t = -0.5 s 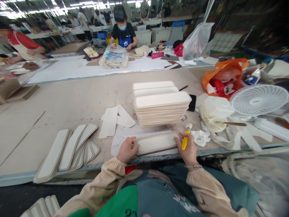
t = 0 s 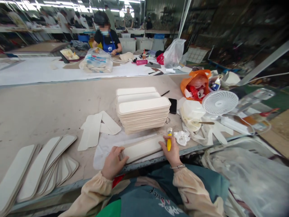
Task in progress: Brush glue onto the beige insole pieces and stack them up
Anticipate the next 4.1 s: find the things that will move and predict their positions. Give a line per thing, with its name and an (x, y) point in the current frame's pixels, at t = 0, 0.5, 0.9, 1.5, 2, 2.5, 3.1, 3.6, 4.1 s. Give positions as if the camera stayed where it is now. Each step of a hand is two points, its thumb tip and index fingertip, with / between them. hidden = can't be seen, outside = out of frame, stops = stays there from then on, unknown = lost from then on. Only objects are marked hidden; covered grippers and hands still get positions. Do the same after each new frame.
yellow-handled glue brush: (169, 142) (173, 143) (183, 143) (184, 141) (186, 141) (187, 143) (190, 144) (188, 143) (186, 147)
white insole strip: (143, 149) (147, 149) (153, 151) (151, 153) (154, 156) (154, 159) (154, 165) (156, 174) (151, 178)
beige insole piece: (143, 150) (150, 152) (161, 157) (150, 160) (157, 163) (159, 166) (153, 175) (161, 185) (151, 190)
left hand: (126, 156)/(125, 150) (130, 154)/(126, 153) (131, 154)/(132, 148) (134, 155)/(135, 151) (134, 158)/(134, 151) (134, 161)/(133, 151) (134, 171)/(136, 162) (137, 172)/(137, 173) (139, 175)/(136, 175)
right hand: (161, 142)/(165, 138) (165, 143)/(170, 140) (172, 142)/(179, 140) (175, 141)/(183, 139) (175, 140)/(183, 138) (175, 143)/(184, 140) (176, 145)/(187, 140) (176, 145)/(185, 141) (173, 146)/(182, 142)

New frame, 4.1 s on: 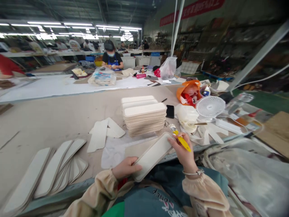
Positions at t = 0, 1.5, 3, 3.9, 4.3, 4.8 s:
yellow-handled glue brush: (182, 140) (174, 154) (165, 140) (154, 147) (171, 142) (148, 158)
white insole strip: (153, 156) (23, 180) (61, 146) stops
beige insole piece: (153, 157) (24, 181) (61, 147) stops
left hand: (143, 167)/(141, 170) (27, 175)/(18, 182) (134, 160)/(130, 143) stops
right hand: (170, 140)/(179, 137) (166, 153)/(172, 151) (160, 138)/(161, 141) (150, 145)/(151, 148) (167, 140)/(167, 142) (148, 157)/(146, 158)

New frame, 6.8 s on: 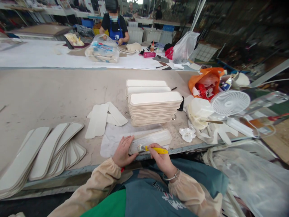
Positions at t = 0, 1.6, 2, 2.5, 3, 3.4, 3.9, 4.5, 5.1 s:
yellow-handled glue brush: (154, 149) (182, 145) (184, 146) (188, 148) (186, 153) (184, 148) (175, 138) (176, 139) (193, 136)
white insole strip: (100, 120) (96, 119) (99, 117) (98, 121) (135, 156) (155, 148) (151, 143) (151, 143) (156, 140)
beige insole piece: (150, 141) (150, 141) (150, 141) (150, 141) (150, 141) (150, 141) (150, 141) (150, 141) (157, 143)
left hand: (136, 153)/(134, 137) (112, 132)/(109, 127) (102, 128)/(102, 131) (90, 121)/(92, 125) (123, 168)/(122, 173) (137, 150)/(138, 150) (132, 143)/(134, 138) (132, 144)/(133, 140) (137, 148)/(135, 145)
right hand: (152, 147)/(151, 149) (175, 144)/(179, 140) unknown

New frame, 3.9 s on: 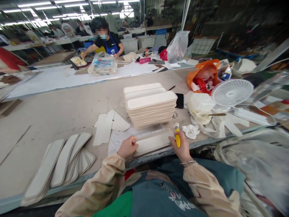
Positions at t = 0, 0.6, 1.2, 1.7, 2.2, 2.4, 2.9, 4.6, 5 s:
yellow-handled glue brush: (177, 136) (179, 136) (192, 132) (201, 127) (205, 128) (207, 129) (205, 127) (189, 137) (151, 145)
white insole strip: (154, 143) (154, 143) (158, 140) (167, 145) (168, 149) (171, 148) (169, 148) (44, 163) (44, 163)
beige insole piece: (153, 142) (153, 142) (158, 142) (166, 146) (168, 150) (171, 149) (170, 150) (44, 164) (44, 164)
left hand: (136, 145)/(138, 141) (136, 146)/(137, 143) (139, 149)/(138, 147) (153, 154)/(155, 156) (153, 156)/(157, 157) (153, 159)/(156, 155) (155, 162)/(155, 156) (138, 154)/(132, 136) (138, 156)/(132, 141)
right hand: (171, 137)/(175, 135) (172, 138)/(176, 134) (180, 130)/(188, 130) (189, 125)/(198, 124) (192, 126)/(200, 124) (191, 127)/(201, 124) (193, 126)/(201, 124) (188, 132)/(180, 131) (150, 143)/(146, 146)

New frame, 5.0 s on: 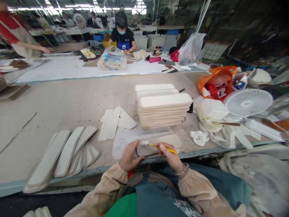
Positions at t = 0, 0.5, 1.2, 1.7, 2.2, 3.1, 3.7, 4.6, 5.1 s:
yellow-handled glue brush: (160, 147) (156, 144) (187, 138) (173, 141) (181, 139) (179, 144) (159, 150) (176, 149) (178, 149)
right hand: (159, 145)/(154, 148) (154, 143)/(152, 143) (182, 137)/(180, 138) (170, 140)/(168, 140) (179, 137)/(177, 137) (175, 143)/(173, 143) (157, 151)/(155, 151) (175, 148)/(172, 148) (174, 147)/(171, 148)

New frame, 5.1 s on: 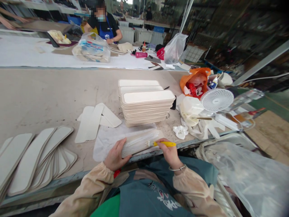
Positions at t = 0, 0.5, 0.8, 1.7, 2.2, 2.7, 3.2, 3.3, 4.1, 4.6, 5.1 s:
yellow-handled glue brush: (163, 144) (149, 154) (157, 146) (181, 145) (188, 152) (189, 154) (179, 152) (176, 152) (170, 140) (165, 136) (165, 136)
white insole strip: (84, 124) (84, 124) (84, 124) (84, 124) (85, 119) (87, 120) (128, 160) (140, 160) (142, 146) stops
left hand: (130, 154)/(127, 138) (130, 154)/(127, 139) (130, 155)/(127, 139) (125, 154)/(119, 138) (97, 131)/(93, 132) (89, 131)/(85, 127) (117, 171)/(120, 163) (128, 170)/(131, 167) (125, 154)/(124, 147) (122, 146)/(121, 143) (123, 153)/(121, 149)
right hand: (158, 143)/(156, 144) (150, 151)/(147, 151) (155, 145)/(152, 144) (178, 145)/(178, 141) (183, 150)/(182, 146) (184, 151)/(182, 146) (174, 153)/(173, 148) (169, 154)/(172, 149) (161, 140)/(167, 138) (158, 136)/(162, 135) (158, 136)/(162, 135)

